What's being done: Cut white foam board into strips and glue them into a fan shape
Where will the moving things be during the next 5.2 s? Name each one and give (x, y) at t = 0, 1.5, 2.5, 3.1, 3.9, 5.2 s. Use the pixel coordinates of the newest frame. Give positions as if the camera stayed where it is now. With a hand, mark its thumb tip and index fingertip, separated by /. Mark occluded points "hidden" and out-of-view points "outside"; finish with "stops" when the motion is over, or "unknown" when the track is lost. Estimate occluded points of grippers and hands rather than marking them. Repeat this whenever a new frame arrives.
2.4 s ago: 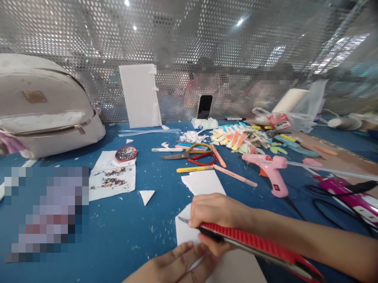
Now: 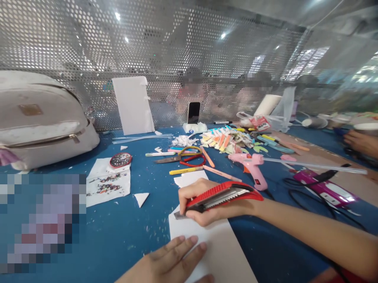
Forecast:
red utility knife: (220, 196) (175, 177) (175, 184) (186, 174) (164, 177) (194, 172)
left hand: outside/(208, 252) outside/(217, 275) outside/(212, 268) outside/(215, 272) stops
right hand: (191, 218)/(188, 217) (156, 171)/(175, 179) (154, 185)/(174, 194) (169, 164)/(187, 179) (144, 185)/(167, 185) (180, 156)/(191, 169)

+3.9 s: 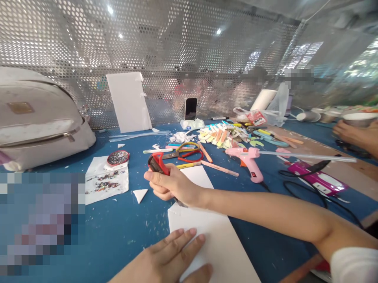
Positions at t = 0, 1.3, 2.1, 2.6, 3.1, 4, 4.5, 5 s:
red utility knife: (162, 171) (191, 166) (193, 164) (188, 166) (186, 164) (187, 164) (183, 163) (183, 155)
left hand: (197, 278)/(211, 261) outside/(211, 262) outside/(212, 262) outside/(213, 262) outside/(213, 263) outside/(211, 264) outside/(210, 262) outside/(209, 264)
right hand: (141, 180)/(166, 179) (178, 151)/(189, 164) (182, 151)/(190, 165) (176, 154)/(184, 166) (173, 154)/(181, 163) (175, 154)/(183, 164) (172, 155)/(180, 165) (172, 146)/(176, 160)

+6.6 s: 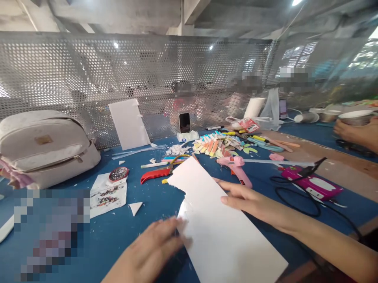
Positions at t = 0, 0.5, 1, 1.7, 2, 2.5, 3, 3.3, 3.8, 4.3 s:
red utility knife: (156, 175) (156, 175) (156, 175) (156, 175) (156, 175) (156, 175) (156, 175) (156, 175) (154, 174) (180, 179)
notched white foam board: (220, 224) (181, 218) (190, 204) (183, 167) (174, 109) (165, 120) (165, 123) stops
small white foam cutout: hidden hidden (148, 219) (153, 206) (156, 214) (157, 215) (158, 216) (159, 222) (162, 224) (161, 233)
left hand: (169, 258)/(177, 223) (162, 211)/(160, 214) (155, 206)/(154, 210) (155, 206)/(155, 194) (158, 215)/(159, 208) (157, 216)/(164, 209) (156, 216)/(162, 207) (156, 220)/(163, 217) (157, 224)/(165, 215) (157, 224)/(165, 209)
right hand: (216, 198)/(204, 189) (180, 188)/(178, 189) (186, 179)/(181, 180) (194, 153)/(190, 151) (176, 117)/(178, 114) (169, 118)/(172, 117) (163, 118)/(167, 115) (158, 163)/(157, 157) (158, 175)/(156, 169) (169, 182)/(169, 176)

